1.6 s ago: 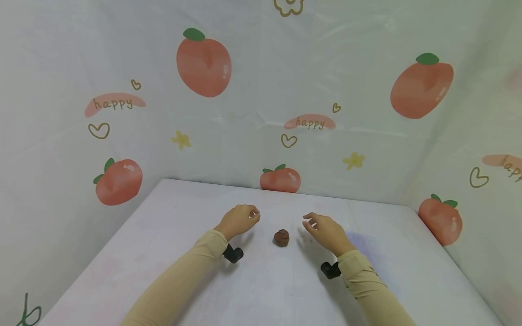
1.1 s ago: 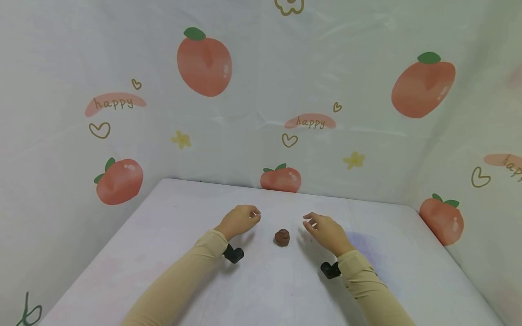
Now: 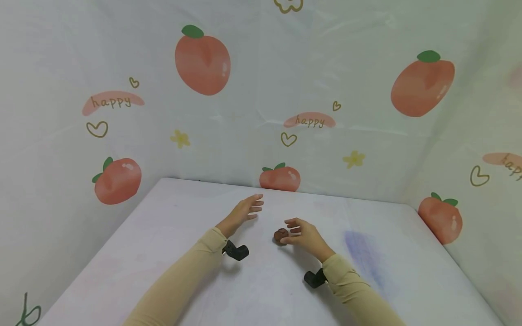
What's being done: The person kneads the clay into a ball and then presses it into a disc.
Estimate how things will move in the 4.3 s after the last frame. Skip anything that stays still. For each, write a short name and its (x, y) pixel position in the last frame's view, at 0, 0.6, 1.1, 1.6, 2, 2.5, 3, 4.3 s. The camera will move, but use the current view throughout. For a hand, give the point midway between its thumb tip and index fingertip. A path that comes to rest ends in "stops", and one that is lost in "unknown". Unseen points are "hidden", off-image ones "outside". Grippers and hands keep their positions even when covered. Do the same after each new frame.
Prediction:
brown lump of clay: (281, 236) (281, 236) (282, 230) (278, 217) (272, 217) (273, 217) (276, 219) (286, 225)
left hand: (258, 196) (258, 195) (260, 196) (270, 196) (275, 196) (275, 196) (274, 192) (281, 198)
right hand: (280, 233) (278, 238) (279, 231) (275, 218) (268, 220) (268, 220) (292, 197) (286, 205)

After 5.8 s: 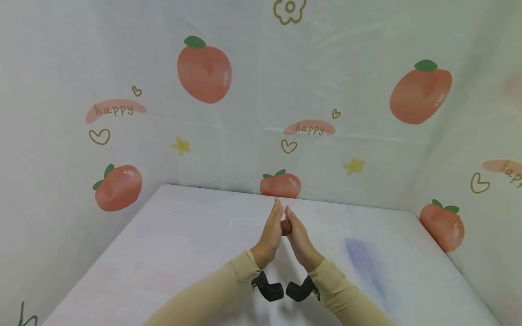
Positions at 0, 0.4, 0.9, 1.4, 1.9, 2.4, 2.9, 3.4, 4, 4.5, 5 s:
left hand: (278, 201) (278, 203) (274, 197) (282, 210) (277, 197) (285, 213) (278, 210) (285, 209) (280, 220) (271, 202) (278, 217)
right hand: (281, 212) (293, 198) (279, 210) (291, 197) (281, 210) (293, 199) (282, 213) (282, 212) (289, 204) (278, 219) (292, 204)

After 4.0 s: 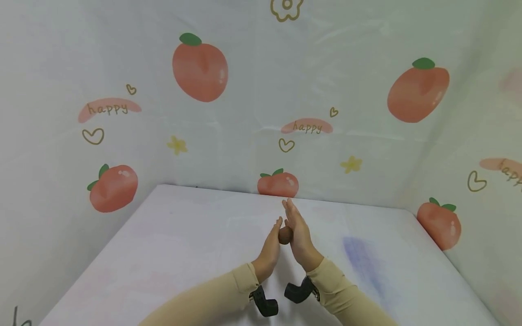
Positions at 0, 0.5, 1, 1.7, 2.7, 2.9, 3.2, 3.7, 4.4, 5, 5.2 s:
left hand: (278, 220) (269, 202) (276, 217) (270, 210) (273, 215) (277, 217) (285, 213) (273, 211) (272, 206) (279, 221) (286, 218)
right hand: (287, 204) (276, 219) (290, 204) (278, 219) (285, 214) (288, 206) (285, 214) (285, 209) (281, 217) (289, 209) (289, 210)

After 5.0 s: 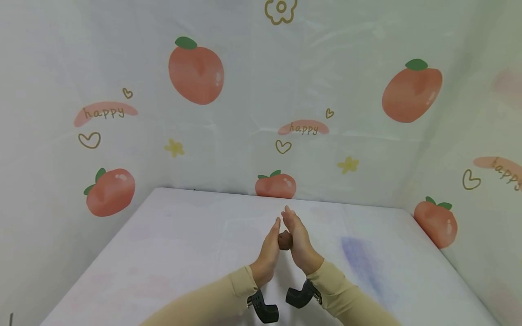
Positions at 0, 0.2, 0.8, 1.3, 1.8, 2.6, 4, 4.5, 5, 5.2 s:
left hand: (277, 222) (284, 218) (277, 220) (282, 216) (266, 212) (269, 200) (266, 210) (283, 215) (265, 206) (274, 215)
right hand: (286, 210) (287, 211) (287, 213) (290, 208) (280, 216) (280, 220) (276, 216) (290, 208) (280, 215) (286, 203)

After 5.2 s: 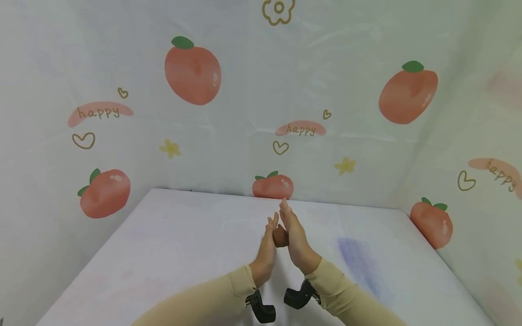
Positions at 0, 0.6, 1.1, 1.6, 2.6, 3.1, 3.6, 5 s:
left hand: (271, 216) (262, 201) (262, 209) (277, 214) (279, 226) (264, 208) (277, 224) (282, 221)
right hand: (284, 205) (276, 220) (277, 213) (285, 215) (290, 209) (275, 228) (287, 210) (289, 214)

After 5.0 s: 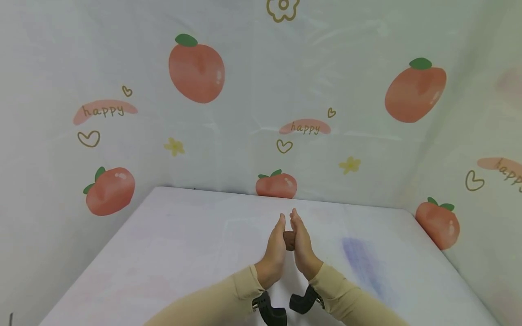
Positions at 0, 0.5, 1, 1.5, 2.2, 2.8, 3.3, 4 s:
brown lump of clay: (290, 241) (280, 240) (290, 240) (278, 243) (286, 244) (276, 249) (286, 249) (277, 244)
left hand: (285, 220) (267, 206) (281, 224) (266, 206) (277, 225) (268, 211) (279, 228) (271, 207)
right hand: (293, 213) (282, 223) (291, 204) (276, 229) (286, 210) (280, 232) (291, 214) (278, 229)

